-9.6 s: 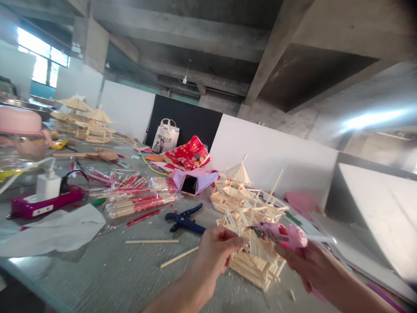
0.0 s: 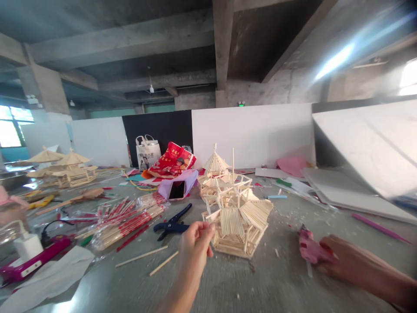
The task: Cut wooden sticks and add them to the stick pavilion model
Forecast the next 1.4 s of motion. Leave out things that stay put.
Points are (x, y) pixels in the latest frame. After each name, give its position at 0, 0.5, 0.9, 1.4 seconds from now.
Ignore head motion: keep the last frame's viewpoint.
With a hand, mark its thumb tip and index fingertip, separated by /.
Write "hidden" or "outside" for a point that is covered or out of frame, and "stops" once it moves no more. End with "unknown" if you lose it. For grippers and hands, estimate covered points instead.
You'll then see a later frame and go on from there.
pink hot glue gun: (315, 250) (331, 261) stops
left hand: (216, 223)/(212, 227) (223, 226)/(224, 228) stops
right hand: (323, 262)/(323, 255) (279, 299)/(269, 271) (269, 305)/(258, 284) (273, 310)/(258, 285)

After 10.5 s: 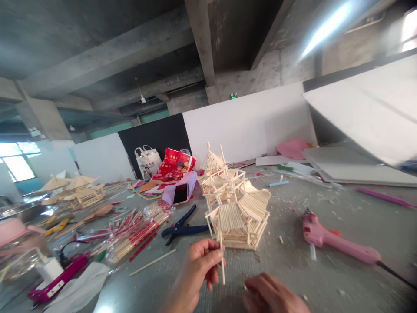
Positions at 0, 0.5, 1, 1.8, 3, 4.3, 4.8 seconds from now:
left hand: (225, 248)/(224, 251) (224, 248)/(224, 252) (225, 247)/(225, 251) (224, 246)/(225, 251) (223, 233)/(227, 239) stops

